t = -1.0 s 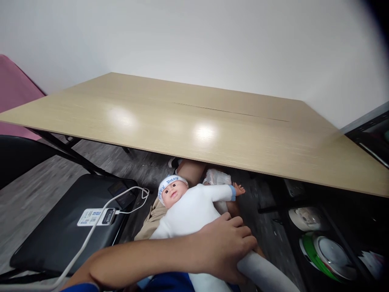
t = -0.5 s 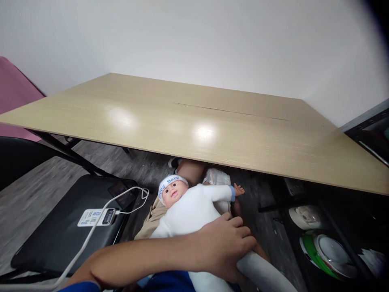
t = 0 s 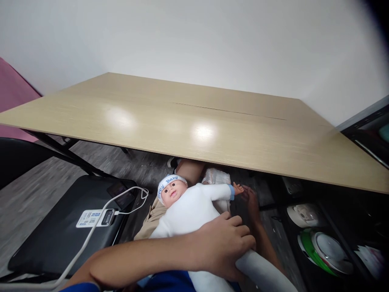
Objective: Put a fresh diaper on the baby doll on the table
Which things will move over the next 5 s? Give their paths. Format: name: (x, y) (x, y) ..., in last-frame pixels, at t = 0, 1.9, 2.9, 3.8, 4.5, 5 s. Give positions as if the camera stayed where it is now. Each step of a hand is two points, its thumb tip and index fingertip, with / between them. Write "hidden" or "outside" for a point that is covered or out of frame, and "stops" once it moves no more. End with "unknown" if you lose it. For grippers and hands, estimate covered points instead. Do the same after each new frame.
baby doll in white outfit: (199, 225) (252, 196) (222, 153) (214, 126) (212, 106) (212, 102)
left hand: (249, 282)/(247, 250) (202, 166)/(197, 139) (197, 142)/(196, 131) (192, 121)/(182, 119) (192, 105)/(184, 99) (187, 104)/(183, 97)
right hand: (243, 183)/(241, 182) (272, 160)/(276, 154) (247, 148)/(252, 147) (233, 128)/(240, 128) (231, 112)/(235, 108) (235, 113)/(242, 114)

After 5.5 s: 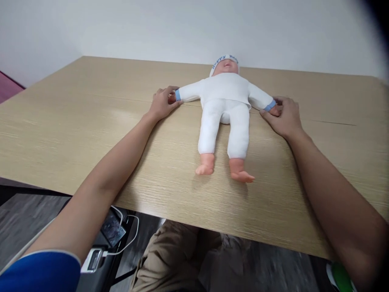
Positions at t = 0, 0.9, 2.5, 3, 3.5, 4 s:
white disposable diaper: (225, 265) (225, 265) (236, 283) outside outside outside
right hand: (262, 110)/(269, 100) (269, 117)/(275, 102) outside/(238, 256) outside outside/(229, 283) outside

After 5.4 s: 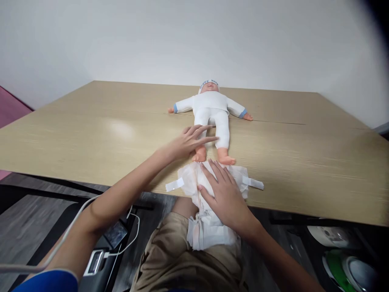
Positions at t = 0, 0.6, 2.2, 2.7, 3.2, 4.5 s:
baby doll in white outfit: (211, 109) (210, 107) (203, 97) (205, 98) (207, 97) (208, 103)
white disposable diaper: (211, 201) (210, 201) (210, 135) stops
left hand: (192, 146)/(216, 138) (218, 151)/(225, 150) (224, 85)/(231, 75) (226, 100)/(232, 82) (226, 122)/(234, 106) (182, 138)/(197, 136)
right hand: (201, 185)/(201, 166) (199, 187)/(198, 166) (205, 117)/(206, 106) unknown

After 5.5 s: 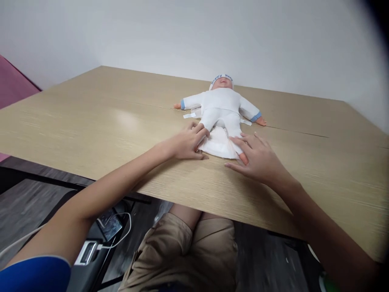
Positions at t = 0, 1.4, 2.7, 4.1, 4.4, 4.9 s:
white disposable diaper: (218, 141) (226, 112) (217, 117) (219, 121) (217, 121) (215, 119)
left hand: (207, 157)/(208, 139) (215, 99)/(212, 99) (203, 103)/(199, 107) (233, 119)/(232, 106) (233, 121)/(231, 107) (224, 114)/(228, 102)
right hand: (225, 164)/(230, 138) (242, 99)/(238, 105) (231, 101)/(231, 109) (248, 128)/(252, 136) (246, 112)/(250, 121) (228, 115)/(228, 109)

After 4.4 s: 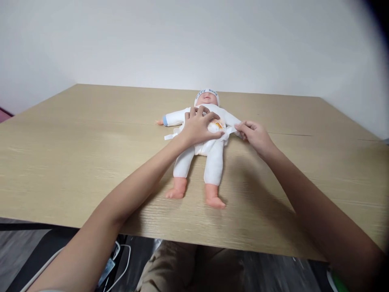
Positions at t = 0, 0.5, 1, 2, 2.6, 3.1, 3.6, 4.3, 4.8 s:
left hand: (222, 135)/(218, 119) (211, 130)/(214, 117) (210, 128)/(210, 113) (186, 116)/(180, 126) (194, 114)/(192, 117) (197, 123)/(189, 122) (203, 155)/(198, 161) (200, 156)/(194, 150) (201, 154)/(195, 155)
right hand: (233, 125)/(238, 133) (215, 131)/(215, 124) (220, 137)/(214, 121) (193, 124)/(201, 124) (199, 118)/(206, 125) (211, 117)/(212, 112) (220, 142)/(216, 125) (211, 158)/(212, 157) (207, 161)/(209, 156)

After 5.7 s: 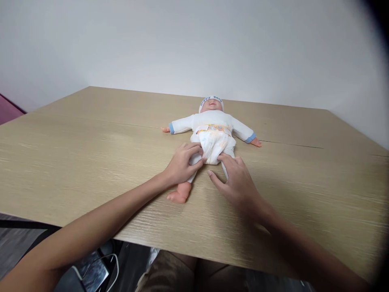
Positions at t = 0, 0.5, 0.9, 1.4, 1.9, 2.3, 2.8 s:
left hand: (205, 159)/(203, 160) (206, 156)/(198, 144) (206, 156)/(199, 150) (205, 156)/(201, 157) (204, 155)/(200, 155) (204, 154)/(198, 156) (203, 155)/(199, 152)
right hand: (211, 171)/(215, 161) (218, 160)/(225, 156) (222, 157)/(227, 159) (218, 163)/(219, 166) (217, 161)/(222, 166) (219, 160)/(223, 163) (220, 160)/(223, 160)

